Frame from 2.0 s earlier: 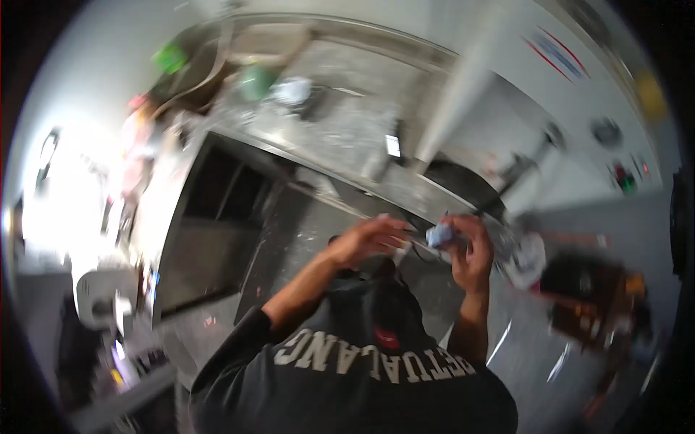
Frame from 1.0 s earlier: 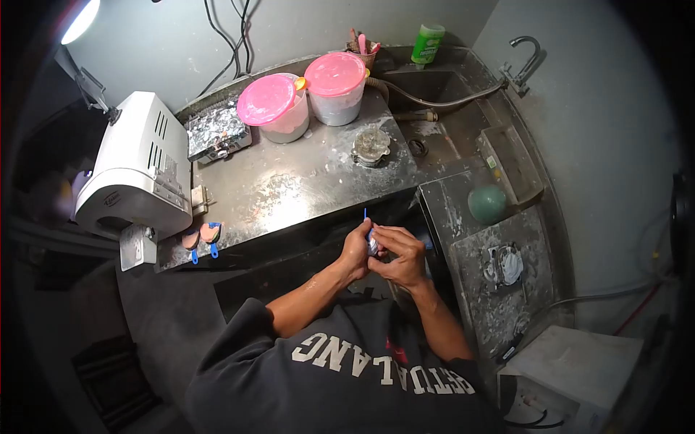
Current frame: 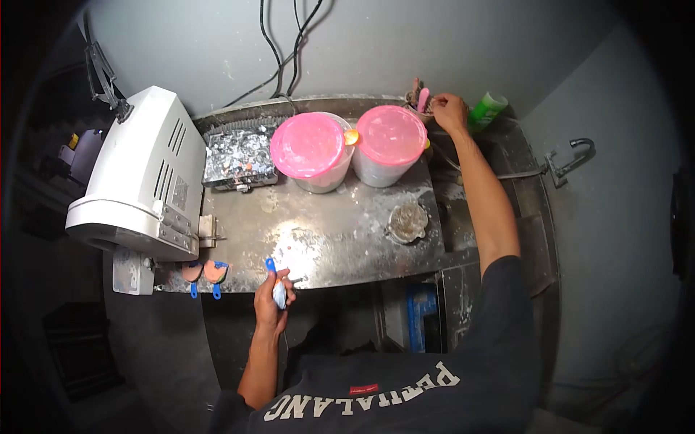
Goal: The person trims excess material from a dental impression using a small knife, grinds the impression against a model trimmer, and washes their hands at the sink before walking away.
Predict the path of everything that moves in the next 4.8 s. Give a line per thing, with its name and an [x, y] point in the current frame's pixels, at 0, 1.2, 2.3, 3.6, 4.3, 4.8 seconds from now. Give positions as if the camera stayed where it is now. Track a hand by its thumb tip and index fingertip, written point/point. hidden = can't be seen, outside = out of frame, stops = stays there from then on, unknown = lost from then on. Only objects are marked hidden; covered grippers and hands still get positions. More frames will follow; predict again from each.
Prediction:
blue dental tray with orange impression: [276, 281] [277, 255] [298, 274] [317, 281] [321, 283] [326, 282]
light blue plaster dental cast: [279, 294] [273, 264] [307, 288] [324, 296] stops
small knife with dark handle: hidden [492, 122] [322, 293] [333, 299] [338, 302] [338, 299]
left hand: [268, 272]/[287, 272] [268, 239]/[274, 244] [283, 267]/[310, 271] [306, 271]/[331, 283] [310, 278]/[340, 285] [316, 268]/[344, 281]
right hand: [435, 100]/[435, 98] [506, 104]/[502, 103] [326, 299]/[332, 303] [334, 305]/[337, 297] [338, 311]/[340, 298] [341, 304]/[345, 303]

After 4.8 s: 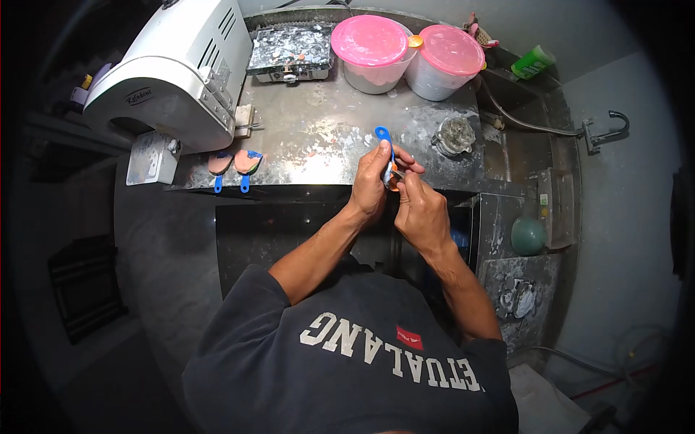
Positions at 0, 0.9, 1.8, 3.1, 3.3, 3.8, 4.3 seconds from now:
blue dental tray with orange impression: [389, 157] [374, 159] [368, 161] [388, 164] [390, 165] stops
light blue plaster dental cast: [387, 176] [366, 164] [387, 161] [399, 165] [401, 168] stops
small knife with dark handle: [399, 179] [398, 183] [397, 182] [419, 197] [426, 202] [441, 196] [414, 187]
left hand: [381, 139]/[407, 160] [359, 140]/[376, 142] [356, 142]/[369, 144] [385, 144]/[395, 151] [387, 149]/[397, 155] [389, 149]/[401, 157] [391, 147]/[405, 154]
right hand: [401, 185]/[406, 184] [401, 191]/[401, 204] [399, 189]/[401, 193] [416, 205]/[426, 195] [420, 207]/[429, 199] [432, 204]/[441, 198] [413, 193]/[417, 188]

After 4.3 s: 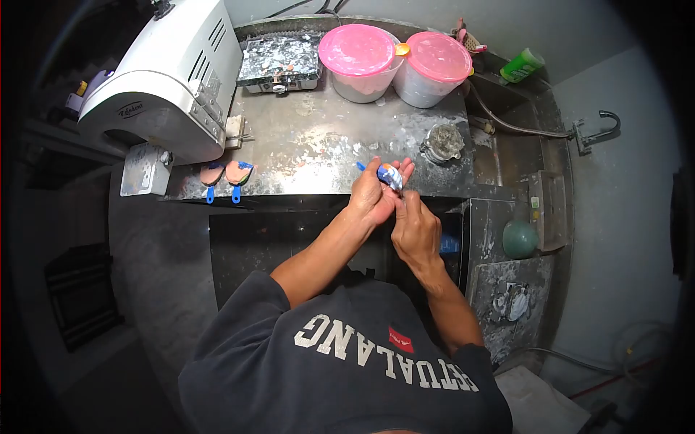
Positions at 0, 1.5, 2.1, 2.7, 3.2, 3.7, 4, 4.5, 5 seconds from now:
blue dental tray with orange impression: [383, 175] [376, 166] [360, 162] [356, 158] [356, 158] [355, 157] [352, 158] [347, 166] [352, 169]
light blue plaster dental cast: [393, 176] [388, 166] [367, 159] [368, 160] [368, 159] [367, 157] [363, 160] [342, 173] [350, 179]
small knife with dark handle: [401, 195] [445, 185] [390, 183] [384, 183] [381, 184] [384, 187] [382, 184] [371, 193] [373, 199]
left hand: [378, 157]/[392, 163] [366, 147]/[383, 150] [349, 145]/[367, 143] [351, 146]/[364, 146] [349, 147]/[361, 148] [349, 142]/[360, 144] [348, 143]/[355, 146] [335, 136]/[338, 155] [346, 139]/[351, 161]
right hand: [399, 202]/[404, 197] [417, 179]/[420, 176] [399, 194]/[399, 178] [395, 195]/[395, 183] [389, 197]/[391, 184] [387, 193]/[386, 184] [389, 196]/[391, 185] [382, 204]/[384, 204] [381, 208]/[389, 216]

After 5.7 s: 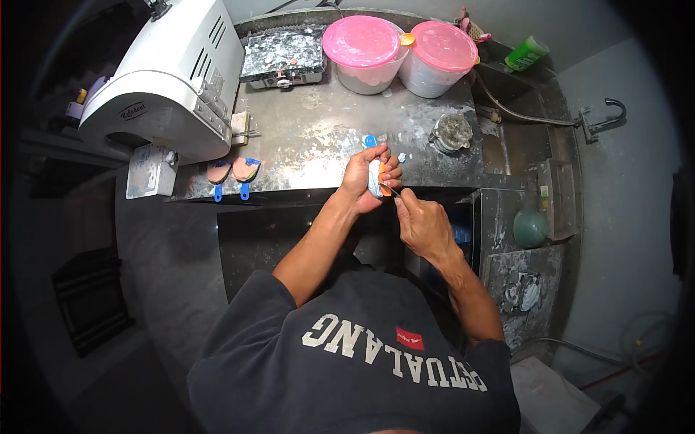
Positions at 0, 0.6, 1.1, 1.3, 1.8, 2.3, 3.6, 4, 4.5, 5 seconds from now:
blue dental tray with orange impression: [381, 168] [360, 162] [363, 165] [364, 166] [365, 168] [368, 165] [367, 155] [367, 158] [371, 159] [374, 160]
light blue plaster dental cast: [375, 178] [370, 160] [373, 162] [375, 161] [375, 164] [380, 159] [379, 152] [380, 155] [383, 155] [386, 156]
small knife with dark handle: [392, 191] [385, 185] [388, 189] [389, 189] [391, 190] [392, 187] [397, 181] [394, 176] stops
left hand: [383, 143]/[381, 159] [344, 141]/[359, 146] [352, 147]/[363, 149] [358, 147]/[368, 149] [357, 149]/[368, 152] [357, 145]/[370, 148] [351, 135]/[367, 139] [352, 139]/[369, 145] stops
right hand: [399, 200]/[409, 208] [394, 197]/[398, 186] [396, 200]/[401, 187] [395, 201]/[403, 188] [399, 201]/[405, 189] [399, 196]/[400, 191] [406, 192]/[409, 189] [403, 186]/[407, 182] stops

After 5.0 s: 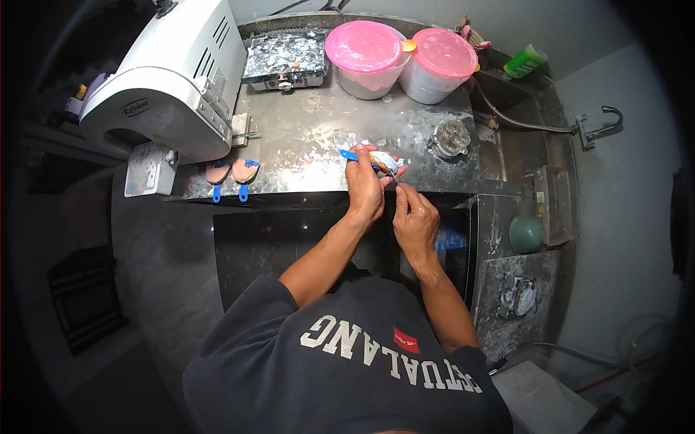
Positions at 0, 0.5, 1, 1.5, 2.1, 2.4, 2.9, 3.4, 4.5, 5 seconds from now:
blue dental tray with orange impression: [374, 164] [374, 165] [375, 171] [379, 171] [384, 156] [378, 166] [376, 162] [396, 156] [386, 153] [386, 153]
light blue plaster dental cast: [386, 161] [387, 163] [388, 167] [390, 173] [397, 173] [404, 167] [407, 171] [419, 172] [400, 162] [410, 149]
small knife with dark handle: [395, 180] [396, 180] [399, 184] [407, 179] [410, 179] [432, 171] [429, 181] [434, 181] [429, 174] [434, 164]
left hand: [357, 145]/[375, 150] [360, 145]/[380, 152] [362, 150]/[380, 157] [374, 151]/[388, 163] [390, 150]/[383, 161] [373, 139]/[379, 161] [361, 133]/[382, 151] [403, 144]/[391, 138] [397, 167]/[398, 153] [407, 153]/[402, 142]
right hand: [400, 191]/[401, 185] [402, 189]/[404, 182] [400, 190]/[403, 184] [392, 186]/[399, 178] [395, 186]/[403, 186] [410, 177]/[410, 178] [413, 179]/[407, 181] [427, 179]/[414, 180] [437, 179]/[436, 167] [447, 171]/[451, 167]

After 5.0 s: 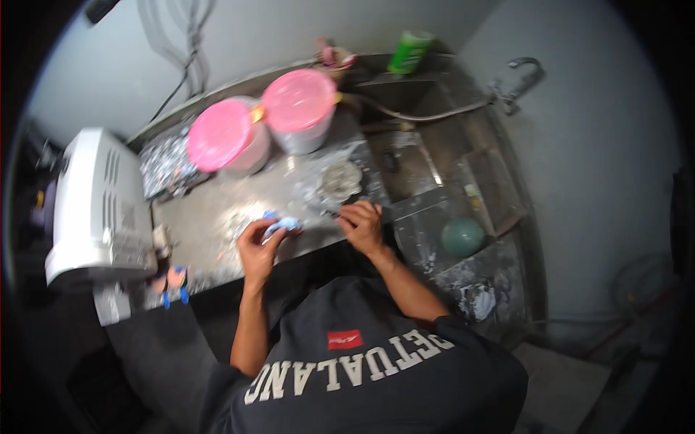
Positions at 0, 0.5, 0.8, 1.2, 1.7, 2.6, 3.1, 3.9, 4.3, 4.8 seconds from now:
light blue plaster dental cast: [285, 226] [252, 250] [233, 264] [235, 278] [198, 281] [98, 318] [99, 299] [95, 295] [91, 292] [90, 292]
left hand: [282, 231]/[275, 221] [251, 250]/[246, 248] [235, 265]/[229, 264] [235, 278]/[230, 277] [204, 284]/[197, 286] [93, 355]/[93, 340] [85, 252]/[90, 245] [81, 250]/[86, 245] [95, 274]/[97, 279] [108, 289]/[110, 294]
right hand: [341, 220]/[344, 214] [488, 96]/[491, 91] [486, 87]/[495, 80] [486, 86]/[492, 80] [252, 253]/[245, 246] [107, 327]/[97, 320] [107, 307]/[99, 301] [103, 304]/[95, 297] [96, 299]/[90, 293] [95, 298]/[90, 293]

